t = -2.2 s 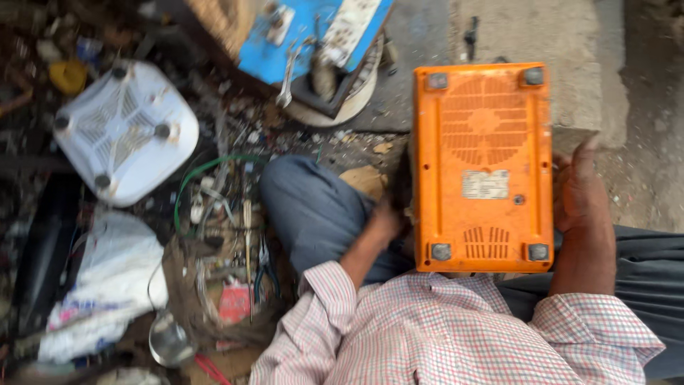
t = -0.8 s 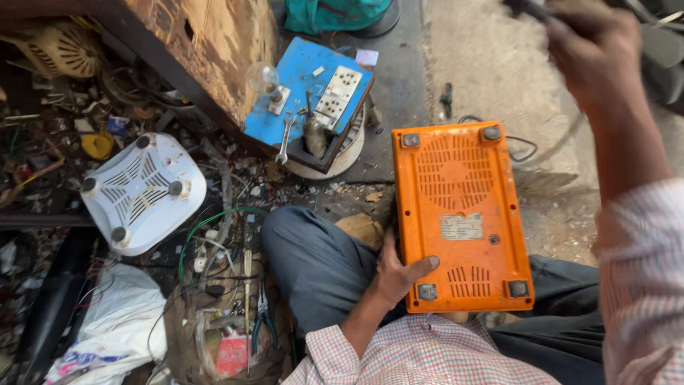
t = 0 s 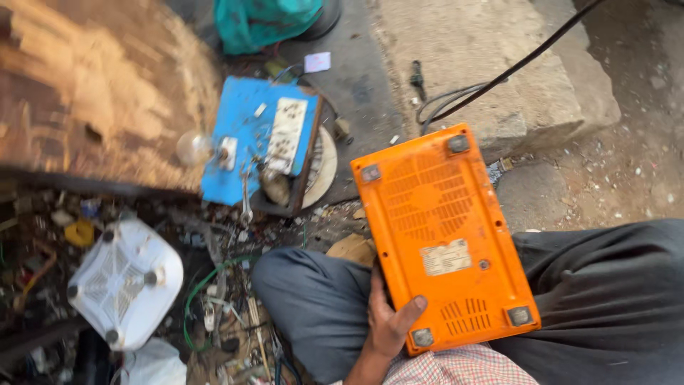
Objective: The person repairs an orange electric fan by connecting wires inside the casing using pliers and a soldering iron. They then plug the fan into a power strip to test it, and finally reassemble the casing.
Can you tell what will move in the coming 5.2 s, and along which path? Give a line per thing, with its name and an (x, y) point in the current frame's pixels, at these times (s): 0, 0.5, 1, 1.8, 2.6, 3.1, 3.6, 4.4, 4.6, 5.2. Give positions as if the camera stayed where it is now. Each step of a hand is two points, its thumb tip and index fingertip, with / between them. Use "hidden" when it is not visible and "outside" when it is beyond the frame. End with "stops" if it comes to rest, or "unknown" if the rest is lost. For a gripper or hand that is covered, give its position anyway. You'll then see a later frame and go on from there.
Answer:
black power plug with cord: (346, 85) (294, 115) (282, 134) (279, 127) (278, 121) (279, 123) (273, 126) (273, 135) (276, 142) (276, 142)
left hand: (421, 298)/(394, 253) (422, 302)/(394, 253) (426, 297)/(380, 246) (426, 299)/(385, 243) (423, 296)/(385, 242) (421, 296)/(383, 241) (420, 295)/(382, 241) (415, 297)/(381, 244) (418, 298)/(380, 247) (375, 270)/(380, 248)
right hand: (400, 31)/(405, 30) (330, 102)/(327, 97) (298, 133)/(298, 130) (299, 130)/(296, 127) (298, 127)/(298, 125) (296, 130)/(297, 127) (292, 135)/(268, 125) (303, 147)/(269, 133) (317, 156)/(290, 136) (486, 297)/(492, 265)

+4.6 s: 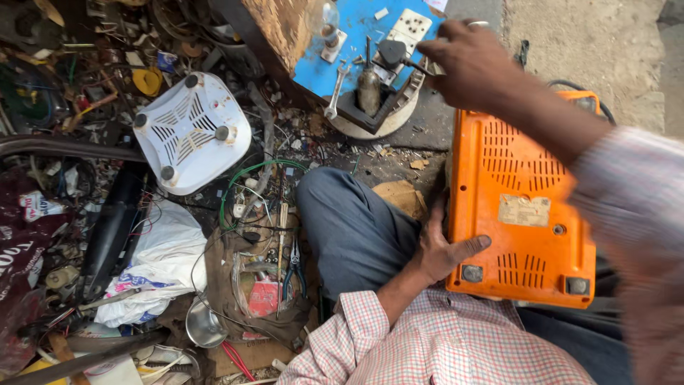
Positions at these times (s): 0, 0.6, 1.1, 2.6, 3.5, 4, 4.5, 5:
left hand: (487, 239)/(457, 189) (439, 210)/(443, 197) (432, 227)/(434, 209) (427, 216)/(428, 235) (432, 228)/(431, 223) (428, 232)/(433, 221) (431, 231)/(432, 222) (429, 213)/(427, 209)
right hand: (439, 80)/(420, 52) (540, 266)/(550, 244) stops

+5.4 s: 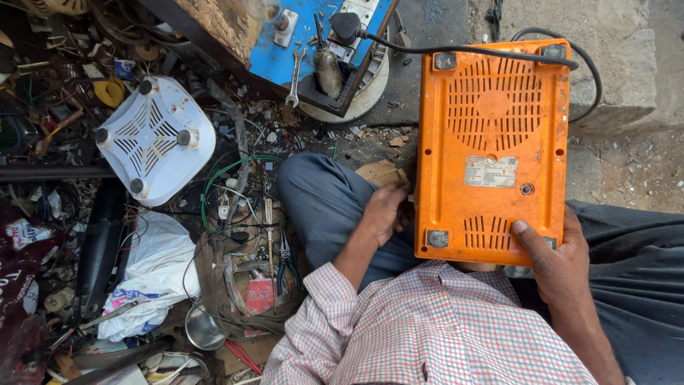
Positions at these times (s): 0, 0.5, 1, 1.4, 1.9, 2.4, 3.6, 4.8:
left hand: (406, 189)/(411, 193) (409, 198)/(410, 181) (411, 203)/(410, 186) (412, 206)/(414, 184) (409, 204)/(410, 187) (400, 194)/(405, 187) (407, 181)/(406, 192) (401, 184)/(406, 191)

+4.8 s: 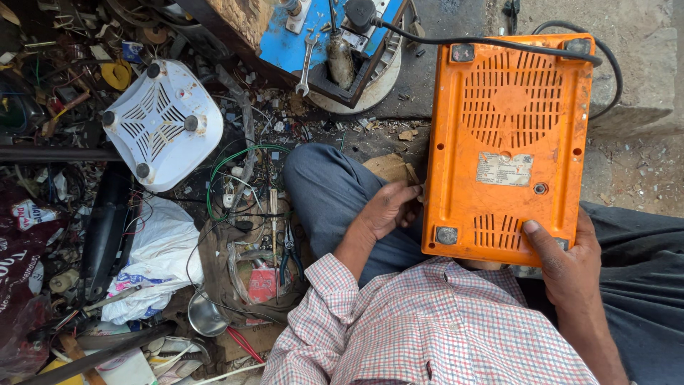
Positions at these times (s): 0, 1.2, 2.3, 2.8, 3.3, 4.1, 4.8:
left hand: (418, 187)/(422, 193) (417, 199)/(418, 187) (419, 195)/(416, 186) (416, 178)/(416, 177) (414, 182)/(416, 185) (412, 184)/(413, 187) (414, 194)/(413, 181)

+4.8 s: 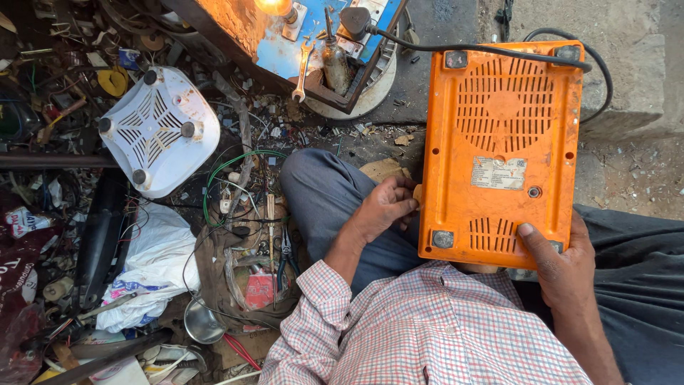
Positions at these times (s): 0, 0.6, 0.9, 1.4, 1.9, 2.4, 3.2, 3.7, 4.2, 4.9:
orange appliance body: (500, 155) (499, 156) (504, 158) (497, 157) (490, 156) (484, 163) (495, 165) (498, 168) (503, 163) (504, 157)
black power plug with cord: (355, 21) (355, 21) (355, 21) (355, 21) (353, 17) (332, 27) (336, 30) (361, 3) outside outside
left hand: (416, 200)/(415, 187) (412, 186)/(415, 193) (430, 184)/(411, 160) (457, 183)/(435, 150) (451, 178)/(426, 146) (445, 181)/(428, 147) (451, 183)/(433, 148) (454, 184)/(438, 152) (462, 185)/(440, 151) (465, 188)/(443, 150)
right hand: (526, 230)/(539, 206) (525, 229)/(536, 206) (547, 235)/(620, 163) (379, 16)/outside (372, 3)/outside (353, 34)/(347, 33) (358, 37)/(358, 38) outside outside outside

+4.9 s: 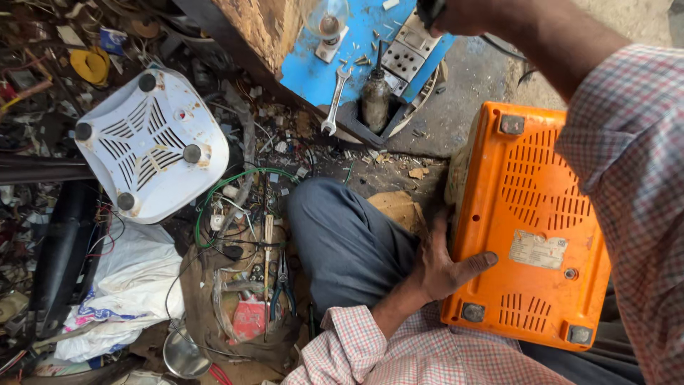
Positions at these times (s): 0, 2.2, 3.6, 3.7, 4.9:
orange appliance body: (534, 230) (542, 238) (557, 227) stops
black power plug with cord: (430, 11) (429, 37) (429, 37) hidden hidden
left hand: (492, 257)/(465, 204) (492, 264)/(466, 216) (434, 97)/(404, 51) (428, 97)/(403, 54) (425, 92)/(403, 51)
right hand: (433, 25)/(436, 7) (577, 113)/(615, 65) (562, 312)/(550, 282) (562, 315)/(550, 284) (563, 318)/(548, 289)

